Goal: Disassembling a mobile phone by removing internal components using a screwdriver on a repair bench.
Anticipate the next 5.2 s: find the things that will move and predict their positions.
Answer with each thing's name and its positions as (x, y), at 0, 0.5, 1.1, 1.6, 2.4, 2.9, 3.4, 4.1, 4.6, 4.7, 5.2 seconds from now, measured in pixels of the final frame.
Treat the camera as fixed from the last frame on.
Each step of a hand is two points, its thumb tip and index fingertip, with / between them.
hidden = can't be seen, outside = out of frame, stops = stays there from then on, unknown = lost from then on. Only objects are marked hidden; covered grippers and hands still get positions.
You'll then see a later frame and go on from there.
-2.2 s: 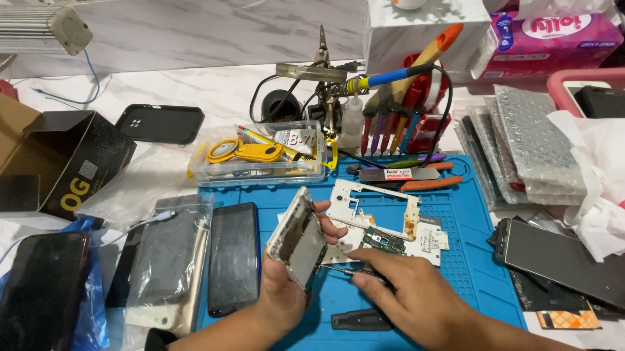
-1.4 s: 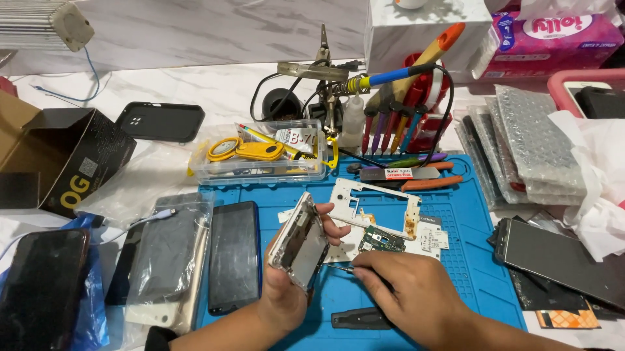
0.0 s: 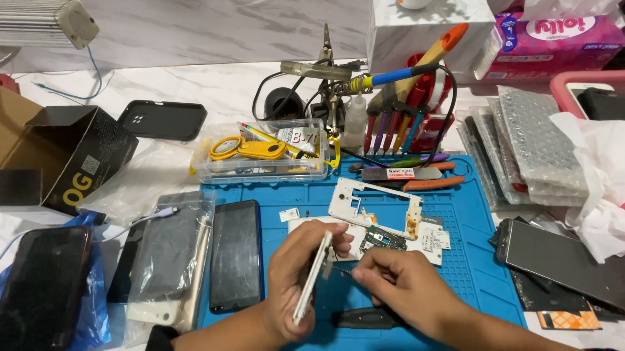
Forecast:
white phone chassis with screen: (313, 276) (303, 248) (301, 241) (309, 231) (310, 235) (291, 228) (292, 228) (291, 228) (292, 230) (291, 231) (277, 238)
precision screwdriver: (356, 273) (366, 277) (371, 276) (384, 250) (381, 270) (365, 287) (352, 278) hidden hidden hidden (344, 277)
small blue circuit board with antenna wire: hidden hidden (318, 268) (320, 275) (322, 280) (313, 272) (314, 272) (313, 269) (313, 272) (313, 273) (308, 286)
left hand: (289, 322)/(344, 231) (278, 290)/(329, 213) (273, 277)/(325, 207) (275, 212)/(333, 200) (271, 197)/(343, 204) (241, 200)/(322, 191) (244, 198)/(318, 191) (243, 198)/(312, 192) (244, 199)/(316, 193) (242, 201)/(314, 191) (220, 228)/(315, 201)
right hand: (355, 272)/(360, 288) (356, 283)/(359, 266) (360, 276)/(355, 253) (375, 254)/(374, 242) (374, 280)/(371, 261) (365, 300)/(358, 270) (363, 291)/(353, 269) (354, 292)/(342, 264) (353, 294)/(342, 269) (353, 294)/(342, 268) (357, 294)/(346, 274)

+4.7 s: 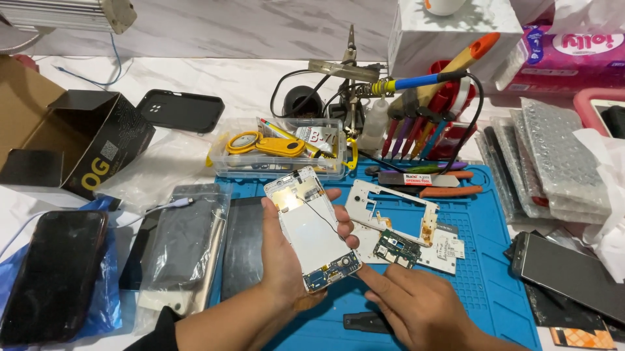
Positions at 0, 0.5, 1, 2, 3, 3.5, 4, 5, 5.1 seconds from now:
black-handled pry blade: (366, 322) (366, 322) (366, 322) (439, 273) (422, 278) (407, 293) (411, 259) stops
small blue circuit board with antenna wire: (331, 272) (332, 284) (333, 282) (336, 287) (334, 281) (331, 278) (329, 279) (331, 286) (332, 287)
left hand: (264, 195)/(336, 191) (247, 220)/(340, 200) (250, 212)/(340, 196) (260, 210)/(343, 199) (255, 209)/(337, 196) (255, 216)/(332, 198) (254, 202)/(337, 194) (257, 205)/(343, 204) (258, 205)/(343, 206)
right hand: (369, 296)/(359, 270) (373, 296)/(363, 276) (372, 295)/(370, 282) (436, 268)/(430, 247) (415, 282)/(405, 263) (397, 291)/(390, 276) (412, 258)/(404, 248) (414, 262)/(404, 252) (414, 257)/(403, 252)

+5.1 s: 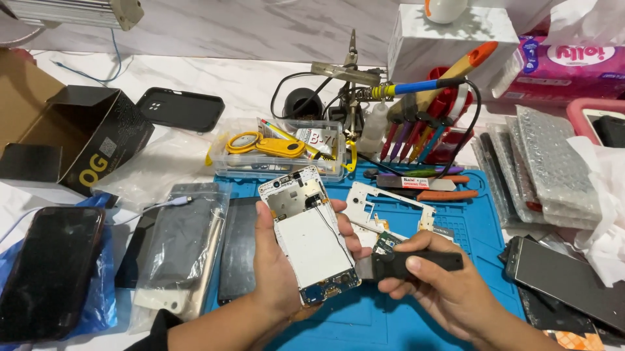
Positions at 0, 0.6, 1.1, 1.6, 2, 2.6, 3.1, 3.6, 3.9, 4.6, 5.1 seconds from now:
white phone chassis with screen: (309, 235) (305, 234) (303, 231) (304, 232) (316, 235) (312, 233) (318, 236) (324, 237) (323, 235) (319, 236) (326, 240)
black-handled pry blade: (409, 264) (414, 265) (408, 263) (386, 268) (369, 264) (388, 274) (384, 278) (378, 281) (383, 284) (379, 288) (380, 291)
small blue circuit board with antenna wire: (330, 287) (330, 284) (327, 278) (327, 274) (331, 273) (327, 284) (330, 285) (331, 288) (333, 285) (330, 287) (336, 292)
left hand: (258, 203)/(342, 207) (253, 209)/(340, 202) (255, 216)/(341, 202) (262, 230)/(338, 203) (281, 244)/(345, 211) (266, 197)/(349, 206) (277, 201)/(354, 213) (285, 208)/(361, 216) (283, 198)/(356, 210) (278, 199)/(355, 210) (287, 204)/(362, 216)
right hand: (410, 258)/(400, 253) (416, 263)/(406, 250) (405, 271)/(400, 252) (390, 278)/(381, 250) (382, 289)/(377, 256) (389, 278)/(373, 278) (388, 283)/(377, 268) (386, 280)/(373, 295) (383, 286)/(368, 285) (379, 290)/(361, 283) (379, 289)/(365, 293)

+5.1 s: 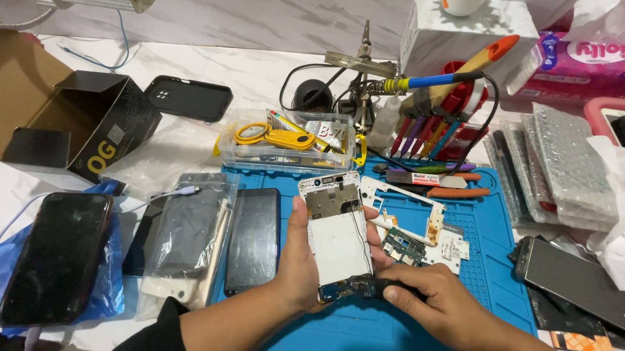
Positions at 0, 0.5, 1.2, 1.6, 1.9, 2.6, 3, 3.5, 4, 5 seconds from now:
white phone chassis with screen: (336, 236) (342, 241) (340, 241) (339, 241) (337, 240) (329, 228) (353, 250) (366, 255) (351, 253) (368, 260)
black-handled pry blade: (388, 289) (387, 291) (379, 290) (371, 286) (368, 292) (374, 300) (382, 299) (394, 298) (408, 297) (408, 297)
small blue circuit board with antenna wire: (345, 289) (349, 292) (349, 289) (349, 287) (348, 278) (348, 275) (359, 304) (368, 305) (373, 301) (371, 309)
left hand: (298, 198)/(373, 213) (307, 205)/(380, 221) (301, 209)/(376, 219) (299, 209)/(374, 219) (298, 216)/(374, 218) (288, 203)/(357, 200) (317, 221)/(376, 224) (334, 233)/(389, 235) (308, 242)/(378, 222) (342, 220)/(393, 238)
right hand: (387, 287)/(372, 290) (385, 291)/(366, 285) (376, 294)/(382, 300) (375, 291)/(394, 311) (374, 291)/(391, 313) (365, 312)/(379, 295) (361, 312)/(363, 293) (369, 305)/(371, 306) (378, 317)/(376, 305) (402, 326)/(382, 320)

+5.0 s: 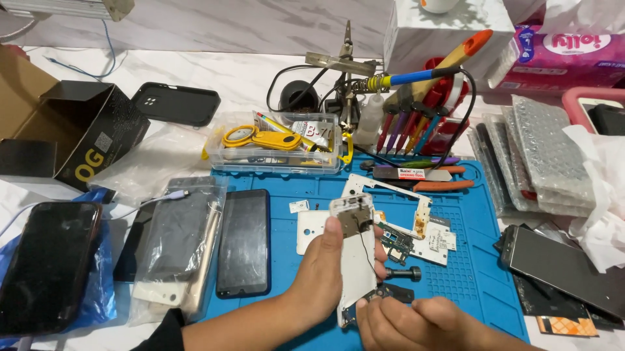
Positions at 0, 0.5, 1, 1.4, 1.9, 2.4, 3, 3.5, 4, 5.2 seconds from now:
white phone chassis with screen: (355, 257) (366, 269) (306, 219) (330, 234) (353, 258) (353, 256) (359, 244) (364, 248) (364, 250) (388, 263)
small blue circuit board with antenna wire: (361, 306) (376, 304) (386, 317) (407, 239) (391, 233) (391, 231) (218, 132) hidden hidden hidden
left hand: (328, 219)/(381, 234) (353, 224)/(395, 265) (261, 194)/(330, 187) (290, 194)/(363, 209) (331, 208)/(391, 244) (324, 217)/(388, 237) (218, 164)/(230, 140) (63, 125)/(58, 126) (97, 107)/(96, 124) (368, 241)/(409, 228)
right hand: (392, 321)/(371, 316) (390, 327)/(375, 319) (394, 307)/(390, 326) (411, 243)/(402, 234) (396, 246)/(399, 243) (374, 278)/(377, 286) (377, 274)/(384, 284) (381, 279)/(391, 288) (381, 280)/(390, 287) (367, 328)/(369, 302)

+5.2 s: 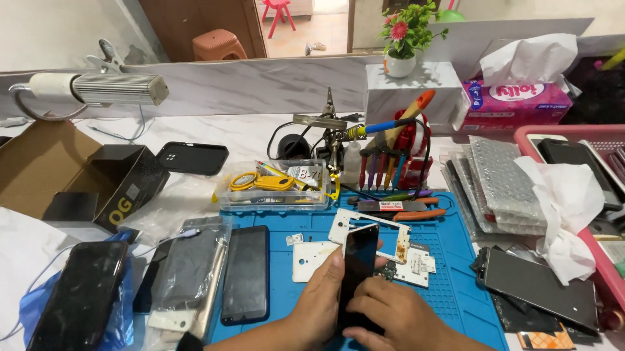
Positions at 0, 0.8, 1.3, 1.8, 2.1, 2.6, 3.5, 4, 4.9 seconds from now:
white phone chassis with screen: (358, 273) (342, 264) (344, 270) (340, 253) (337, 245) (346, 240) (351, 239) (358, 244) (363, 265)
left hand: (337, 252)/(375, 244) (312, 233)/(367, 235) (322, 237)/(341, 223) (320, 232)/(313, 216) (321, 233)/(310, 228) (317, 231)/(317, 226) (312, 237)/(327, 228) (331, 255)/(338, 236) (367, 299)/(354, 238)
right hand: (344, 331)/(347, 310) (376, 282)/(372, 282) (372, 275)/(369, 271) (377, 280)/(371, 284) (375, 268)/(375, 260) (388, 252)/(385, 247) (391, 250)/(387, 246) (392, 249)/(388, 245) (374, 271)/(369, 276)

